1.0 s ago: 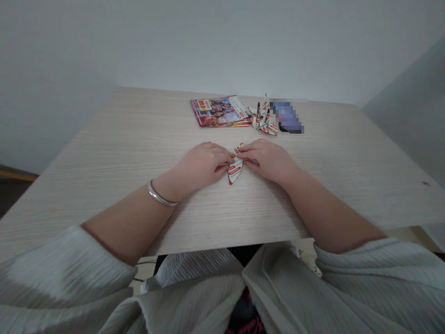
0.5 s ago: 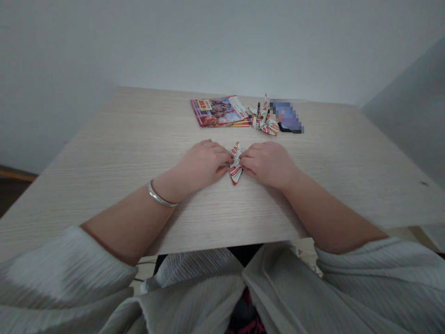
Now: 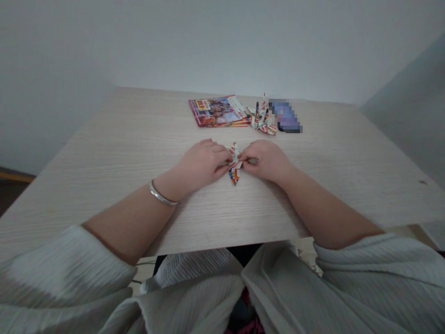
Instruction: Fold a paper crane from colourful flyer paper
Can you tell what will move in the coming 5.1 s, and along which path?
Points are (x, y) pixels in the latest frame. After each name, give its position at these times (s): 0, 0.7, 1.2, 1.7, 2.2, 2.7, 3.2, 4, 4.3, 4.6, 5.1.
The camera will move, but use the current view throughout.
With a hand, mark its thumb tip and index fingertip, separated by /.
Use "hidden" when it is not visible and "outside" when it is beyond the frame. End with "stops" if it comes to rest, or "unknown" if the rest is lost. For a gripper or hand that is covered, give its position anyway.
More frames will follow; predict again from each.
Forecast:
left hand: (229, 167)/(230, 164) (226, 162)/(223, 163) (227, 165)/(228, 160) (226, 164)/(226, 163) (227, 159)/(224, 163) (227, 159)/(224, 160) (228, 158)/(229, 157) (227, 160)/(225, 159) (227, 160)/(225, 158) (228, 161)/(225, 157) (227, 161)/(227, 154)
right hand: (243, 162)/(239, 163) (238, 164)/(238, 164) (238, 165)/(235, 164) (237, 164)/(237, 163) (235, 158)/(238, 160) (235, 157)/(240, 158) (234, 158)/(235, 158) (231, 159)/(229, 155) (231, 160)/(231, 158) (229, 161)/(231, 158) (233, 163)/(234, 161)

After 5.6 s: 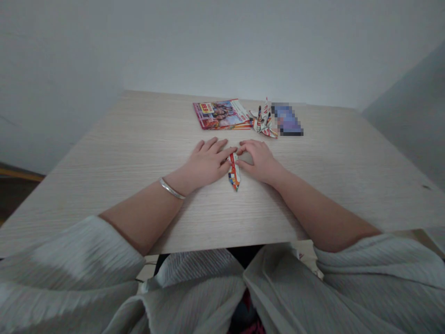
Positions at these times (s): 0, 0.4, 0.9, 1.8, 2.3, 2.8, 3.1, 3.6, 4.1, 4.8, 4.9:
red and white flyer paper crane: (234, 168) (236, 167) (235, 164) (240, 163) (237, 166) (237, 166) (236, 159) stops
left hand: (230, 162)/(234, 149) (233, 166)/(228, 158) (232, 164)/(232, 163) (233, 163)/(235, 160) (228, 163)/(230, 166) (229, 166)/(229, 170) (230, 166)/(231, 167) (230, 165)/(230, 165) stops
right hand: (236, 162)/(236, 156) (236, 168)/(236, 161) (236, 171)/(238, 166) (242, 162)/(242, 164) (242, 164)/(239, 165) (242, 167)/(241, 167) (243, 167)/(241, 168) (242, 165)/(240, 165) (239, 165)/(239, 163) (241, 158)/(242, 160) (241, 158)/(242, 160)

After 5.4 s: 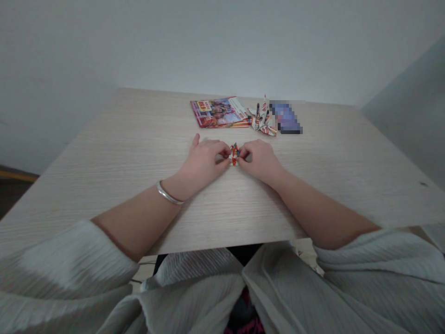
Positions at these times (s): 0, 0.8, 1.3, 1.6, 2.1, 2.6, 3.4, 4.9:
left hand: (229, 160)/(230, 159) (230, 160)/(233, 157) (229, 161)/(235, 148) (230, 163)/(230, 151) (232, 163)/(230, 156) (235, 159)/(229, 149) (231, 162)/(224, 168) (235, 158)/(235, 156)

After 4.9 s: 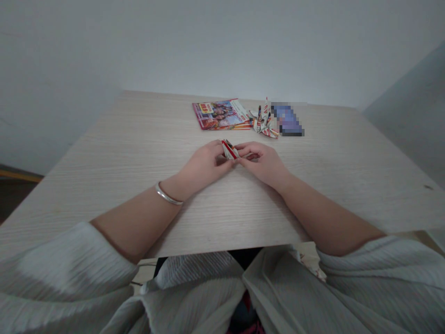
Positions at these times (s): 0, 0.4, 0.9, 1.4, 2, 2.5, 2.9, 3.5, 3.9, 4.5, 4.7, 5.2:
red and white flyer paper crane: (231, 151) (231, 153) (233, 155) (233, 156) (231, 153) (230, 160) (230, 161) (235, 153) (237, 155) stops
left hand: (236, 161)/(236, 158) (230, 160)/(230, 146) (224, 159)/(232, 153) (228, 158)/(227, 155) (235, 160)/(228, 157) (233, 152)/(230, 159) (232, 152)/(230, 161) (236, 162)/(234, 165) (240, 169)/(233, 173) (236, 165)/(227, 170) (235, 159)/(233, 161) (237, 161)/(235, 159)
right hand: (236, 161)/(236, 160) (236, 162)/(234, 162) (237, 162)/(234, 163) (237, 162)/(237, 162) (239, 161)/(237, 154) (238, 165)/(237, 160) (233, 164)/(237, 165) (237, 158)/(241, 156) (235, 157)/(241, 158) (238, 153)/(237, 155) (240, 151)/(240, 143) (239, 157)/(239, 150)

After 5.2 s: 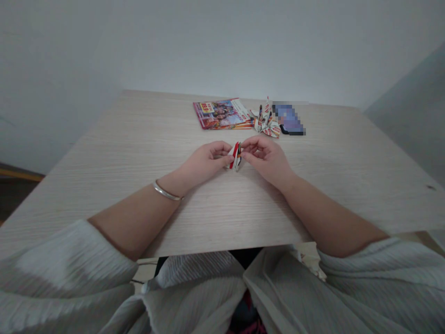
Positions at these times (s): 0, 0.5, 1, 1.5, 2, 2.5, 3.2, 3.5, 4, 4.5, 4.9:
red and white flyer paper crane: (236, 157) (236, 163) (234, 161) (233, 168) (233, 170) (232, 165) (231, 160) (231, 160) (231, 157) stops
left hand: (237, 160)/(235, 158) (240, 167)/(236, 165) (241, 166)/(237, 155) (242, 172)/(237, 162) (242, 173)/(239, 166) (241, 165)/(233, 168) (238, 158)/(231, 164) (237, 157)/(231, 164) (237, 156)/(230, 161) (237, 155)/(231, 155) (238, 153)/(231, 156)
right hand: (239, 155)/(239, 148) (240, 159)/(240, 155) (241, 161)/(241, 158) (242, 166)/(238, 162) (246, 165)/(242, 168) (243, 158)/(243, 164) (243, 158)/(242, 161) (242, 159)/(243, 162) (238, 158)/(241, 158) (237, 158)/(240, 158) (238, 154)/(240, 155)

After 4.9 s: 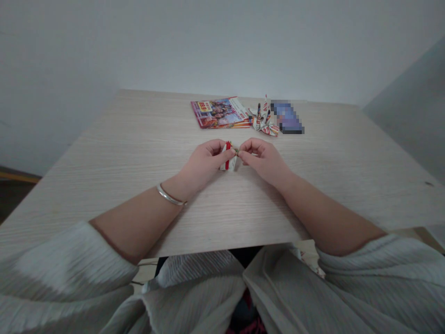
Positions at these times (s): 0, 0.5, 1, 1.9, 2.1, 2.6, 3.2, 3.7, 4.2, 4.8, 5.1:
red and white flyer paper crane: (231, 157) (232, 158) (235, 153) (236, 158) (235, 160) (236, 155) (237, 153) stops
left hand: (237, 153)/(230, 156) (244, 159)/(232, 151) (236, 161)/(233, 149) (231, 159)/(226, 157) (229, 159)/(232, 158) (237, 154)/(234, 157) (233, 151)/(231, 153) (236, 152)/(231, 154) (234, 153)/(228, 156) (228, 151)/(219, 145) (233, 148)/(228, 147)
right hand: (237, 154)/(239, 155) (236, 152)/(240, 154) (241, 146)/(240, 148) (233, 150)/(239, 154) (232, 151)/(239, 154) (239, 156)/(241, 156) (240, 151)/(242, 154) (241, 151)/(243, 154) (239, 149)/(245, 146) (239, 147)/(246, 151) (236, 146)/(245, 151)

